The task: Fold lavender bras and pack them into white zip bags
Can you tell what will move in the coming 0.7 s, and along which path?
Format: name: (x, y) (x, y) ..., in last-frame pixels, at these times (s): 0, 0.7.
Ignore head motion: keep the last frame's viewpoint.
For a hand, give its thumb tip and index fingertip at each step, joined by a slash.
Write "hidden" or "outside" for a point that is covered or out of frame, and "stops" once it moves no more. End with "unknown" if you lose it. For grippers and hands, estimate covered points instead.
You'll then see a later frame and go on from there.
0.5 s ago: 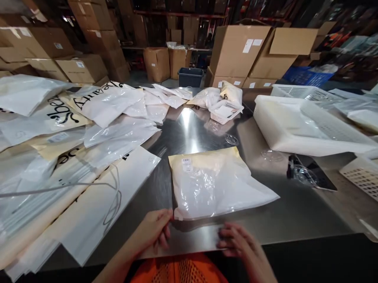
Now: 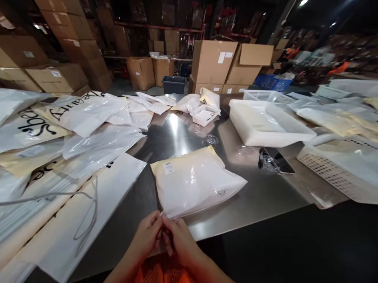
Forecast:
white zip bag with cream band and black lettering: (195, 182) (177, 195)
left hand: (168, 211)/(160, 227) (160, 196)/(164, 183)
right hand: (165, 210)/(164, 236) (202, 177)/(202, 165)

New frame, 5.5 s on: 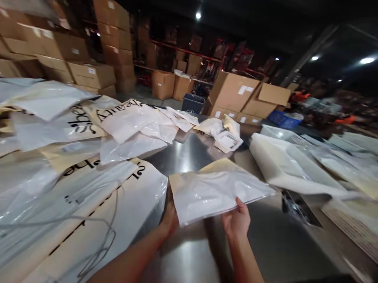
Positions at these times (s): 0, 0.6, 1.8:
white zip bag with cream band and black lettering: (214, 191) (210, 207) hidden
left hand: (178, 192)/(190, 207) (164, 206)/(167, 209) (155, 243)/(148, 266)
right hand: (232, 196)/(229, 192) (251, 247)/(245, 254) unknown

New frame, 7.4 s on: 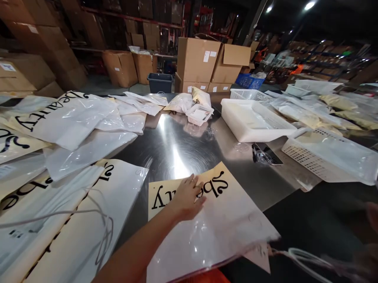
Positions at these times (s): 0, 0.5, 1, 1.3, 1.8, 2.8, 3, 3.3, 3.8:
white zip bag with cream band and black lettering: (207, 224) (184, 218) (198, 244) stops
lavender bra: hidden hidden (194, 200) (189, 208) (190, 210) (195, 210) (195, 208) (194, 207) (191, 204)
small white card: hidden hidden (156, 166) (166, 154) stops
left hand: (204, 200)/(205, 182) (199, 206)/(213, 197) (176, 165)/(181, 167) (165, 167)/(164, 167) (182, 202)/(171, 203) (181, 185)/(182, 181) (181, 188)/(184, 185) (178, 185)/(180, 183) (169, 225)/(171, 223)

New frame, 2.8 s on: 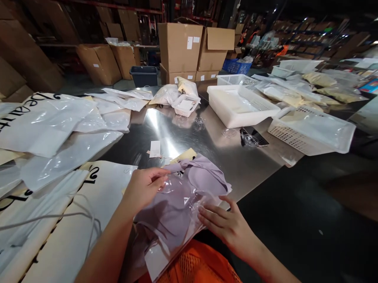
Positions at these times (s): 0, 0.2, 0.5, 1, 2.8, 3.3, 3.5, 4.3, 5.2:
lavender bra: (184, 198) (184, 196) (183, 195) (182, 193) (189, 182) (188, 183) (190, 183) stops
left hand: (168, 176)/(170, 173) (167, 179)/(171, 176) (164, 177)/(167, 175) (161, 216)/(163, 214) (187, 200)/(192, 186) (211, 196)/(208, 179) (210, 196)/(210, 181) (141, 220)/(133, 226) (117, 218)/(118, 217)
right hand: (211, 223)/(199, 217) (205, 222)/(195, 217) (208, 220)/(196, 212) (219, 181)/(209, 188) (221, 135)/(220, 138) (221, 138)/(222, 140) (227, 134)/(229, 135) (230, 134)/(242, 125) (237, 133)/(242, 127)

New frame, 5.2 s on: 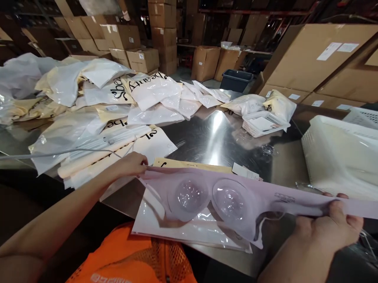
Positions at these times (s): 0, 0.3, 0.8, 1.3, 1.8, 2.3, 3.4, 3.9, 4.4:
white zip bag with cream band and black lettering: (195, 222) (195, 222) (195, 222) (195, 222) (195, 222) (195, 222) (179, 198) (188, 201) (195, 184)
lavender bra: (211, 197) (211, 198) (211, 197) (206, 197) (220, 207) (216, 204) (339, 204) outside (217, 249)
left hand: (145, 168)/(146, 169) (132, 165)/(133, 165) (140, 155)/(139, 156) (161, 191)/(170, 193) (213, 198)/(205, 200) (205, 183)/(210, 185) (166, 223)/(176, 226) (196, 215)/(190, 222) (210, 183)/(212, 195)
right hand: (324, 201)/(345, 200) (330, 202)/(347, 204) (330, 200)/(342, 200) (244, 228)/(249, 219) (212, 217)/(227, 203) (212, 240)/(212, 236) outside/(353, 197) outside/(312, 255) (236, 254)/(219, 242)

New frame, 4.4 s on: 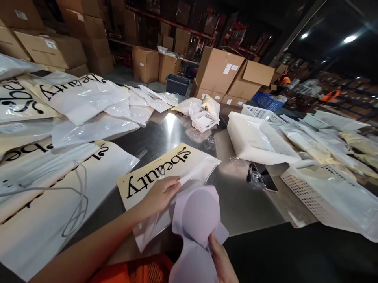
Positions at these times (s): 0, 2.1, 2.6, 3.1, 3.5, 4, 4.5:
white zip bag with cream band and black lettering: (167, 189) (189, 185) (188, 189) (190, 189) (190, 188) (190, 190) (186, 190)
lavender bra: (198, 234) hidden (180, 215) (180, 215) (179, 219) (185, 224) hidden
left hand: (181, 183)/(184, 192) (151, 209)/(163, 193) (156, 210)/(169, 190) (155, 209)/(166, 191) (152, 212)/(163, 194) (153, 222)/(166, 203) (151, 229)/(168, 208)

